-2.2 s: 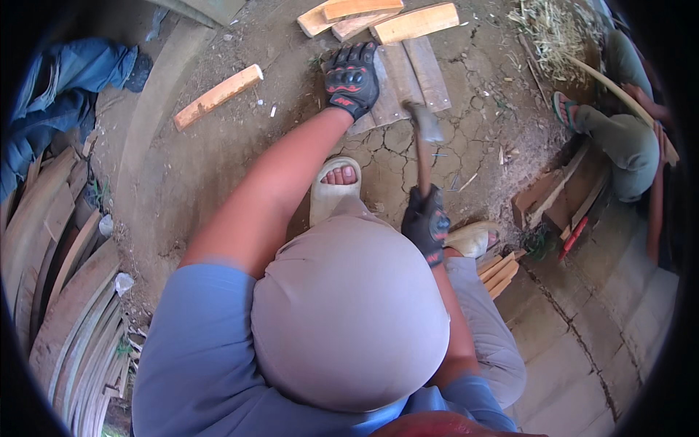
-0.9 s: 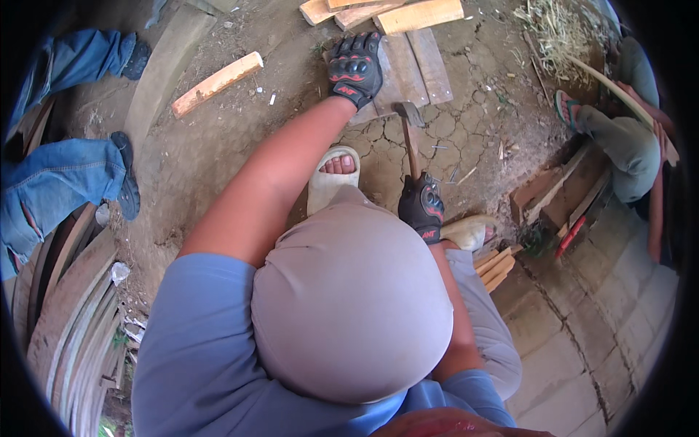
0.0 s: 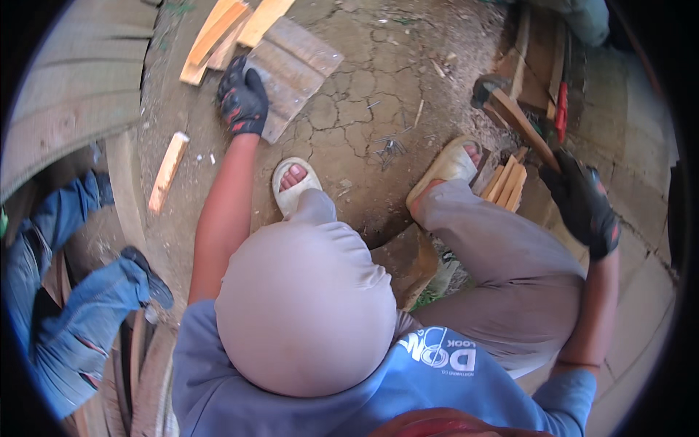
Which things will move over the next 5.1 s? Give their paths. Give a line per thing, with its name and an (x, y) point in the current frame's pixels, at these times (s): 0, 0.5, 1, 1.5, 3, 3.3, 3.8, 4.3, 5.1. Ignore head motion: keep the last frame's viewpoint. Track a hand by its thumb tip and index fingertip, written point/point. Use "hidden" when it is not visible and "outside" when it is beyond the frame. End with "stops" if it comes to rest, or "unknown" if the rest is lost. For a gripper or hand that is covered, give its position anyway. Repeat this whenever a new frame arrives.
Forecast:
claw hammer with wooden handle: (518, 119) (509, 95) (514, 102) (503, 99) (496, 104) (492, 101) (319, 85) (317, 123) (325, 128)
left hand: (251, 70)/(242, 59) (381, 136)/(395, 128) (388, 137)/(397, 134) (380, 139)/(390, 130) (276, 120)/(271, 117) (275, 120)/(271, 118) (289, 121)/(283, 118) stops
right hand: (551, 173)/(556, 154) (541, 134)/(539, 129) (543, 139)/(541, 129) (540, 140)/(537, 124) (528, 136)/(529, 138) (526, 139)/(527, 137) (364, 144)/(372, 128) (349, 167)/(355, 150) (354, 166)/(361, 152)

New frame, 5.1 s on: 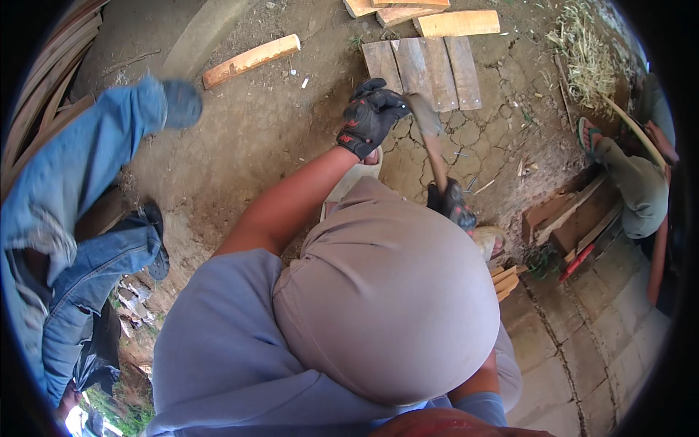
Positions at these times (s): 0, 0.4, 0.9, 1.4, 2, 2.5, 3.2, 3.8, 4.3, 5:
claw hammer with wooden handle: (433, 144) (426, 141) (449, 134) (446, 142) (425, 146) (426, 120) (424, 129) (467, 135) (441, 138) (475, 140)
left hand: (399, 112)/(399, 105) (400, 114)/(400, 105) (376, 65)/(379, 55) (407, 44)/(398, 40) stops
right hand: (432, 190)/(443, 185) (428, 187)/(438, 185) (445, 186)/(453, 182) (432, 188)/(443, 185) (427, 192)/(441, 181) (435, 178)/(449, 169) (436, 183)/(448, 175) (440, 184)/(455, 176) (431, 187)/(446, 181) (440, 190)/(456, 185)

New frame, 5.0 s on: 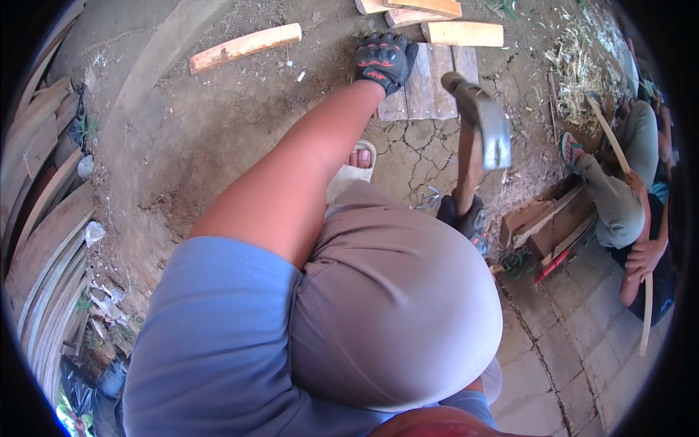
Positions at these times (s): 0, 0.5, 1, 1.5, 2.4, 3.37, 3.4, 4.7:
claw hammer with wooden handle: (472, 151) (425, 150) (421, 151) (469, 151) (496, 183) (541, 189) (540, 194) (523, 168)
left hand: (414, 48)/(404, 44) (414, 47)/(404, 44) (412, 46)/(402, 45) (397, 41)/(379, 38) (452, 145)/(479, 102) (458, 140)/(481, 102) (459, 140)/(482, 102) (465, 141)/(485, 108)
right hand: (435, 196)/(450, 192) (424, 196)/(439, 191) (423, 198)/(437, 195) (448, 191)/(455, 192) (477, 203)/(474, 208) (510, 197)/(508, 199) (513, 200)/(511, 201) (502, 184)/(501, 188)

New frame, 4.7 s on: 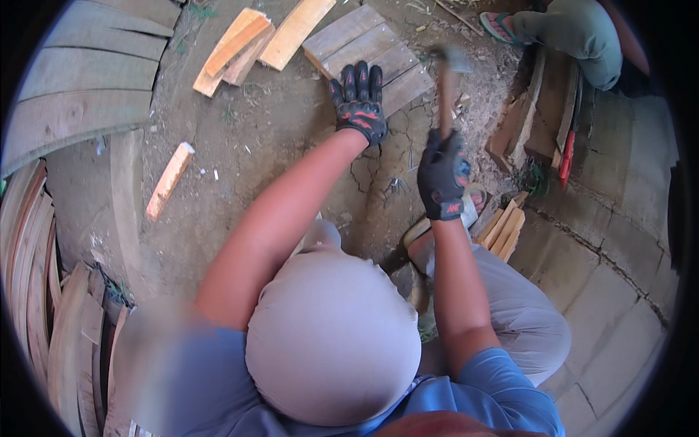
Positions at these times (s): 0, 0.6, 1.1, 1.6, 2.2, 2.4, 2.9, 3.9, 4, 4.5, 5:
claw hammer with wooden handle: (447, 93) (444, 103) (450, 89) (491, 100) (425, 59) (438, 51) (474, 49) (431, 71) (436, 60) (443, 48) (470, 39)
right hand: (435, 128)/(442, 131) (435, 140)/(444, 145) (440, 131)/(449, 138) (460, 131)/(465, 134) (418, 82)/(417, 96) (427, 90)/(433, 97) (446, 92)/(456, 97) (433, 100)/(442, 107) (438, 91)/(448, 99) (444, 84)/(455, 93) (454, 78)/(464, 90)

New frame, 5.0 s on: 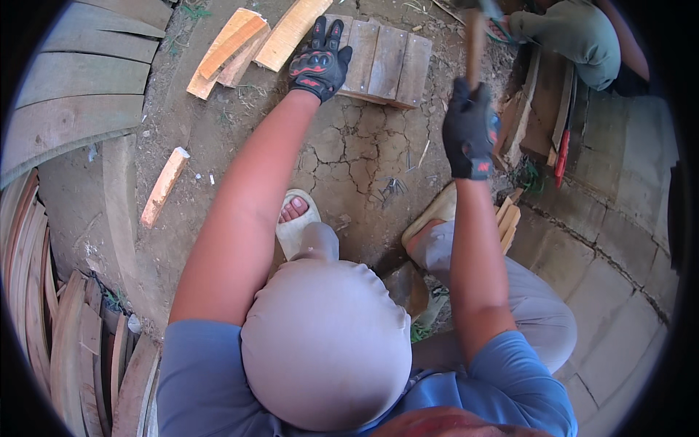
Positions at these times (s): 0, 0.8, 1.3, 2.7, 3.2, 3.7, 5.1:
claw hammer with wooden handle: (475, 44) (448, 66) (436, 39) (396, 41) (380, 33) (361, 30) (539, 149)
left hand: (348, 49)/(337, 24) (350, 47)/(330, 20) (348, 53)/(323, 30) (341, 67)/(319, 49) (341, 73)/(320, 55) (341, 72)/(318, 54) (378, 175)/(395, 165)
right hand: (458, 82)/(466, 94) (446, 100)/(456, 110) (435, 79)/(446, 92) (403, 72)/(415, 82) (390, 64)/(405, 72) (375, 58)/(390, 64) (538, 154)/(539, 173)

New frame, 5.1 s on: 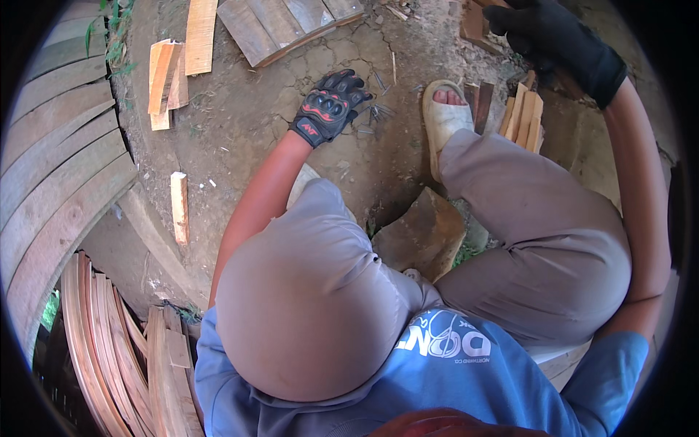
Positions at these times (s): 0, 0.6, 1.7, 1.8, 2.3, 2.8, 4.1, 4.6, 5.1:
claw hammer with wooden handle: (491, 4) (481, 3) (469, 0) outside outside outside outside outside (314, 29)
left hand: (355, 110)/(368, 93) (352, 112)/(372, 97) (354, 116)/(361, 101) (352, 116)/(356, 102) (344, 105)/(340, 100) (253, 59)/(248, 61) (249, 60)/(246, 59) (261, 51)/(256, 50) (254, 50)/(250, 46)
right hand: (494, 11)/(512, 35) (481, 12)/(504, 37) (478, 18)/(497, 34) (477, 19)/(498, 34) (479, 21)/(503, 40) (478, 17)/(502, 33) (472, 19)/(497, 37) (320, 26)/(344, 7) (336, 73)/(355, 77)

